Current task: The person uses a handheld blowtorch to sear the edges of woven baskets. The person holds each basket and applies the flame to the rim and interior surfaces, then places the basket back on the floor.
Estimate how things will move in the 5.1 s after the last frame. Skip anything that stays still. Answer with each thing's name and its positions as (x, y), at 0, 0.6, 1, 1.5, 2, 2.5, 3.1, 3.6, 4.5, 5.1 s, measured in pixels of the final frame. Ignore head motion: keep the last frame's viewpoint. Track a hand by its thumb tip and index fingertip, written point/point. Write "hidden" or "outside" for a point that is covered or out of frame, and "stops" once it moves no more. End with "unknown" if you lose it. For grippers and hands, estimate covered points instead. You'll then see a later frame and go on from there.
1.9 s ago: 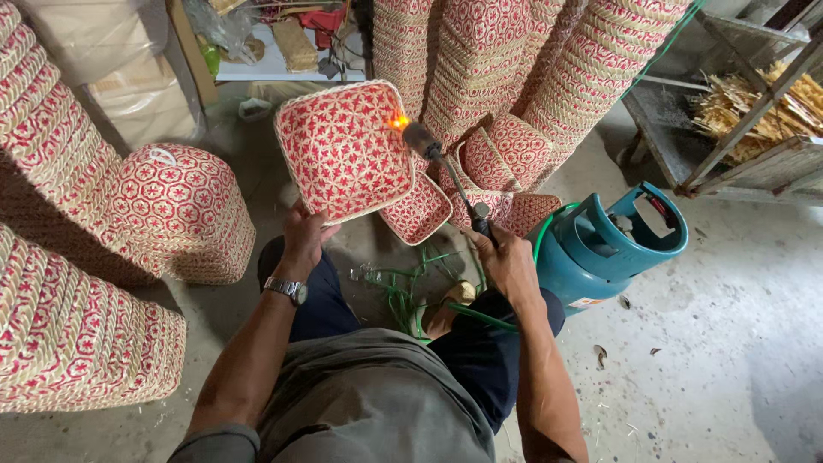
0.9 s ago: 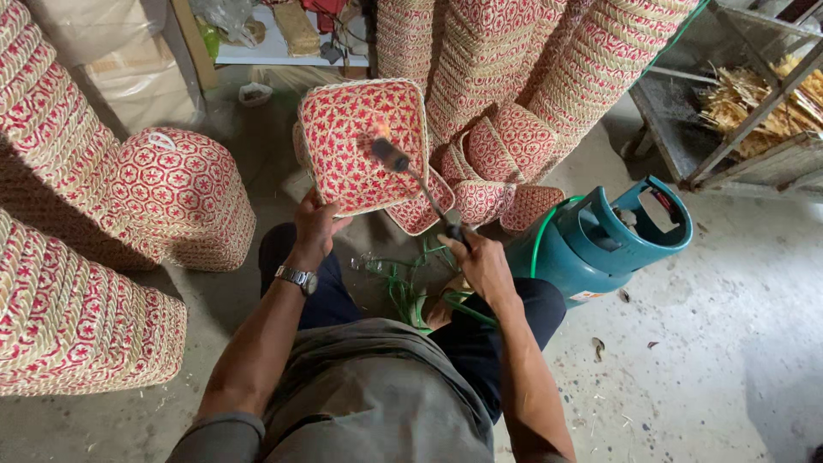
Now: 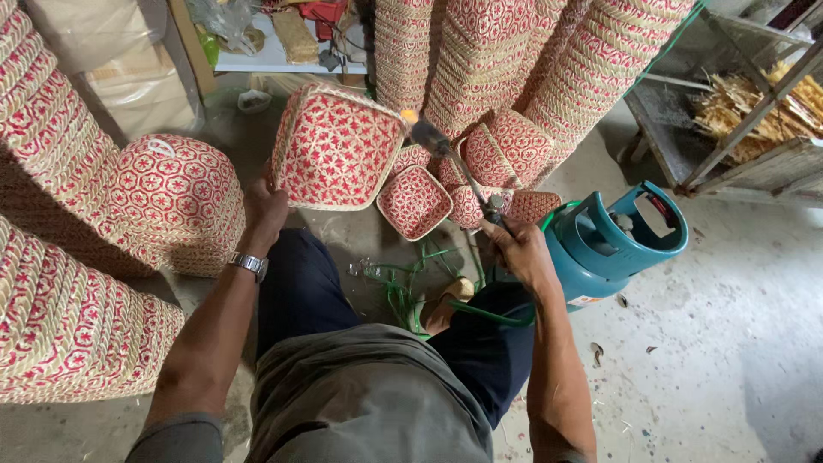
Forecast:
red-patterned square woven basket: (337, 148) (338, 152) (359, 164) (369, 171) (365, 172) (383, 185) (421, 197) (425, 245) (419, 275) (426, 276)
handheld gas blowtorch: (468, 176) (454, 175) (423, 170) (423, 178) (463, 203) (464, 193) (532, 178) (507, 155) (486, 177) (495, 177)
left hand: (284, 189)/(290, 176) (284, 191)/(286, 162) (301, 198)/(306, 175) (318, 209)/(317, 183) (327, 220)/(322, 198) (356, 243)/(363, 234) (402, 266)/(403, 252) (339, 232)/(342, 225) (362, 270)/(356, 272) (361, 268)/(358, 268)
right hand: (485, 223)/(489, 242) (479, 225)/(482, 240) (460, 231)/(461, 237) (452, 241)/(448, 226) (471, 258)/(474, 256) (453, 255)/(459, 261) (481, 228)/(484, 243) (488, 216)/(500, 229) (471, 243)/(479, 238) (478, 245)/(491, 249)

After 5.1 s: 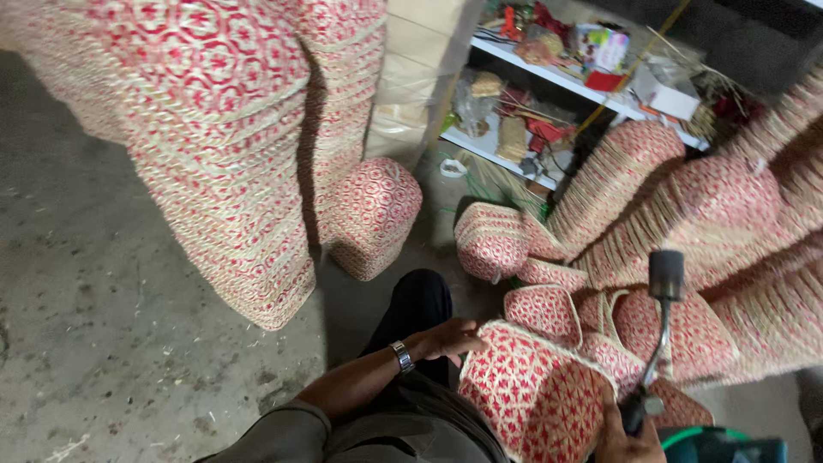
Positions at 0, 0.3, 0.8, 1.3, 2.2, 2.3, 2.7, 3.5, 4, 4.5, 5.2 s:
red-patterned square woven basket: (536, 392) (542, 359) (549, 259) (527, 235) (505, 226) (500, 218) (497, 203) (516, 234) (522, 233) (530, 256) (550, 271)
handheld gas blowtorch: (658, 345) (677, 353) (527, 317) (549, 323) (577, 319) (567, 333) (565, 329) (599, 328) (618, 336) (622, 324) (606, 332)
left hand: (485, 346)/(478, 344) (479, 348)/(486, 335) (485, 271)/(492, 267) (467, 268)/(471, 259) (463, 270)/(465, 261) (463, 262)/(469, 261) (461, 253)/(466, 244) (468, 272)/(471, 270) (469, 251)/(473, 244) (480, 258)/(479, 259) (497, 270)/(498, 268)
right hand: (605, 399)/(617, 413) (633, 397)/(632, 414) (542, 374)/(554, 365) (562, 386)/(568, 374) (576, 385)/(587, 386) (573, 390)/(586, 390) (577, 393)/(593, 387) (596, 387)/(608, 393) (620, 397)/(632, 403) (621, 384)/(626, 388) (599, 385)/(610, 395)

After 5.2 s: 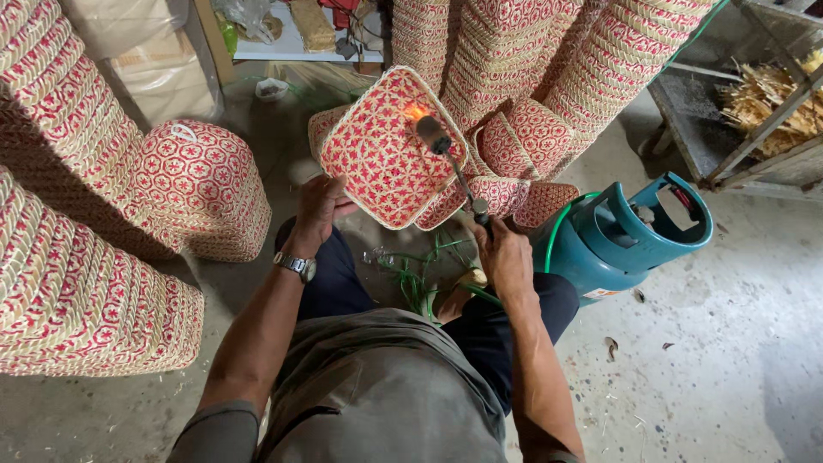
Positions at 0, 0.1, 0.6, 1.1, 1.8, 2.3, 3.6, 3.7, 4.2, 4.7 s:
red-patterned square woven basket: (393, 148) (395, 148) (401, 146) (391, 137) (394, 150) (364, 161) (328, 81) (349, 18) (358, 61) (356, 106)
handheld gas blowtorch: (460, 179) (451, 196) (443, 185) (428, 198) (412, 188) (429, 174) (484, 190) (505, 177) (484, 169) (472, 158)
left hand: (342, 176)/(348, 172) (344, 175)/(350, 174) (348, 175)/(352, 175) (343, 174)/(344, 165) (342, 172)/(344, 180) (313, 155)/(307, 161) (359, 88)/(353, 78) (338, 75)/(336, 59) (332, 89)/(335, 74) (294, 100)/(300, 93)
right hand: (474, 227)/(487, 229) (465, 234)/(477, 233) (461, 230)/(472, 227) (453, 236)/(465, 228) (441, 232)/(455, 228) (469, 234)/(467, 224) (510, 238)/(511, 264) (526, 235)/(524, 257) (513, 241)/(512, 261) (513, 224)/(514, 245)

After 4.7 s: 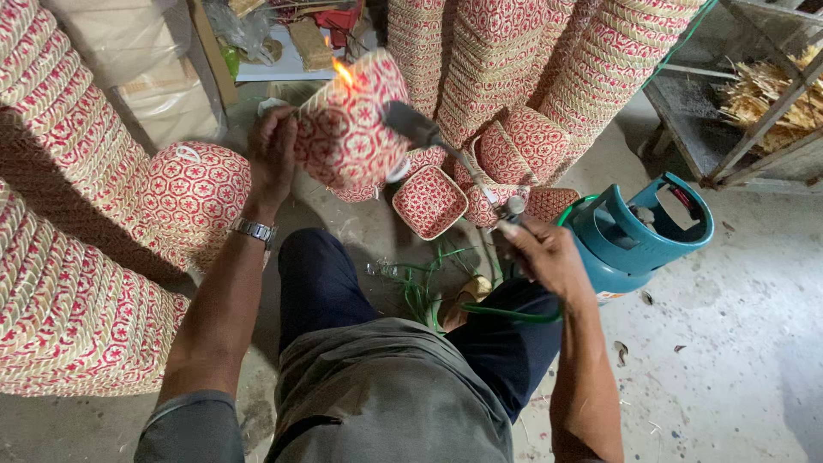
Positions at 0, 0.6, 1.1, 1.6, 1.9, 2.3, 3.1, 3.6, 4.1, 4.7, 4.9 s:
red-patterned square woven basket: (351, 122) (348, 129) (340, 146) (322, 137) (320, 132) (314, 117) (326, 98) (326, 119) (328, 147) (362, 146) (366, 137)
handheld gas blowtorch: (465, 167) (493, 177) (492, 170) (492, 191) (495, 188) (484, 188) (463, 199) (479, 191) (465, 184) (444, 188) (455, 187)
left hand: (292, 119)/(298, 113) (258, 128)/(265, 129) (246, 128)/(256, 123) (235, 134)/(248, 122) (238, 140)/(252, 119) (246, 150)/(263, 130) (261, 142)/(275, 121) (245, 145)/(249, 135) (264, 147)/(273, 145) (321, 170)/(325, 166) (325, 168)/(328, 163)
right hand: (509, 230)/(511, 250) (536, 231)/(535, 255) (538, 223)/(530, 240) (540, 240)/(540, 264) (535, 238)/(536, 262) (521, 237)/(528, 263) (502, 254)/(505, 276) (514, 244)/(520, 271) (512, 233)/(509, 250) (483, 237)/(486, 227) (490, 235)/(498, 226)

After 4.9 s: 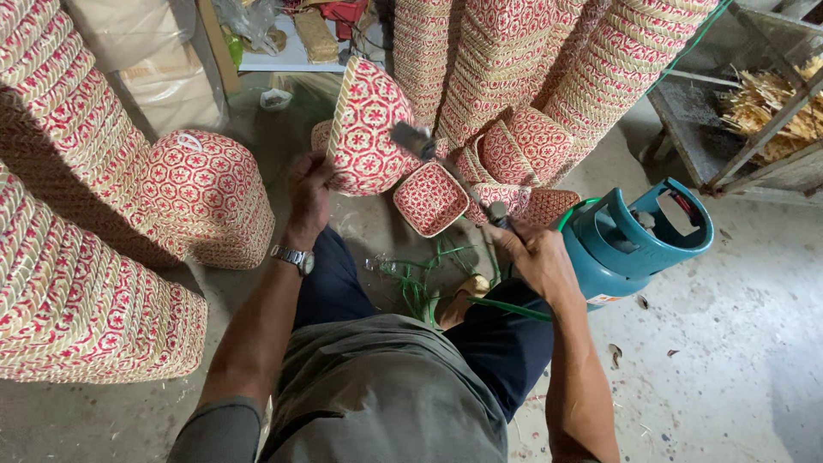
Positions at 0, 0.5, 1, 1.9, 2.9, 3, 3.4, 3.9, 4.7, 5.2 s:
red-patterned square woven basket: (370, 129) (354, 119) (344, 117) (344, 91) (356, 111) (362, 117) (352, 108) (349, 120) (322, 86) (262, 83)
handheld gas blowtorch: (460, 183) (450, 186) (440, 201) (464, 220) (486, 188) (493, 164) (444, 209) (501, 149) (456, 193) (461, 164)
left hand: (329, 159)/(331, 154) (321, 151)/(324, 146) (297, 146)/(306, 136) (275, 131)/(289, 115) (304, 128)/(309, 118) (317, 133)/(326, 127) (309, 128)/(316, 124) (281, 131)/(288, 122) (314, 146)/(312, 141) (246, 130)/(248, 117)
right hand: (495, 231)/(503, 223) (486, 239)/(496, 236) (481, 255)/(479, 240) (500, 261)/(501, 263) (515, 233)/(516, 247) (524, 216)/(521, 229) (486, 253)/(495, 267) (535, 193)/(542, 223) (487, 233)/(491, 247) (485, 209)/(486, 231)

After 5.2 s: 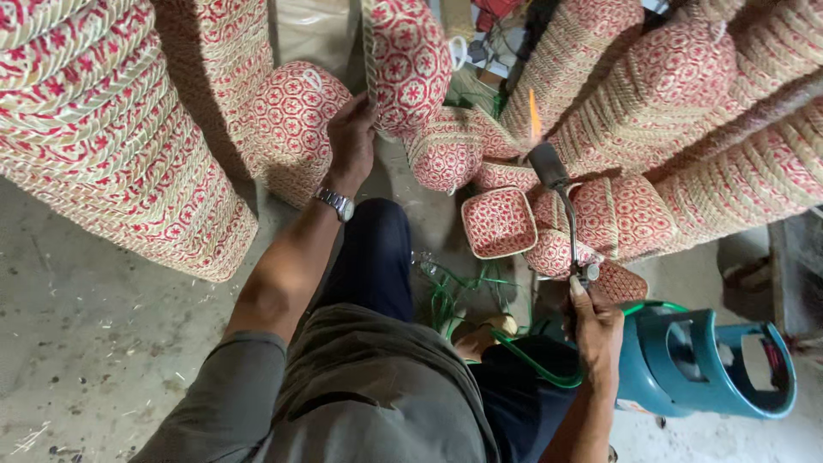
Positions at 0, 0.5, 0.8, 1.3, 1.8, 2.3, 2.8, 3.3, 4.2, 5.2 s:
red-patterned square woven basket: (406, 62) (400, 73) (401, 55) (466, 106) (527, 174) (506, 271) (483, 227) (472, 189) (452, 149) (473, 149)
handheld gas blowtorch: (571, 225) (478, 181) (501, 163) (595, 143) (627, 204) (615, 242) (610, 237) (528, 216) (549, 246) (545, 203)
left hand: (371, 102)/(377, 89) (386, 111)/(390, 105) (403, 126)/(406, 115) (440, 201)/(453, 185) (498, 274)/(515, 258) (516, 234)/(526, 193) (442, 188)/(426, 201) (422, 184)/(418, 187) (410, 184)/(414, 179) (434, 202)/(434, 184)
right hand: (576, 283)/(566, 304) (496, 235)/(497, 248) (516, 224)/(512, 234) (546, 202)/(543, 222) (544, 245)/(555, 254) (558, 291)/(567, 293) (574, 291)/(590, 296) (534, 278)/(554, 266) (551, 311)/(572, 302) (545, 270)/(565, 259)

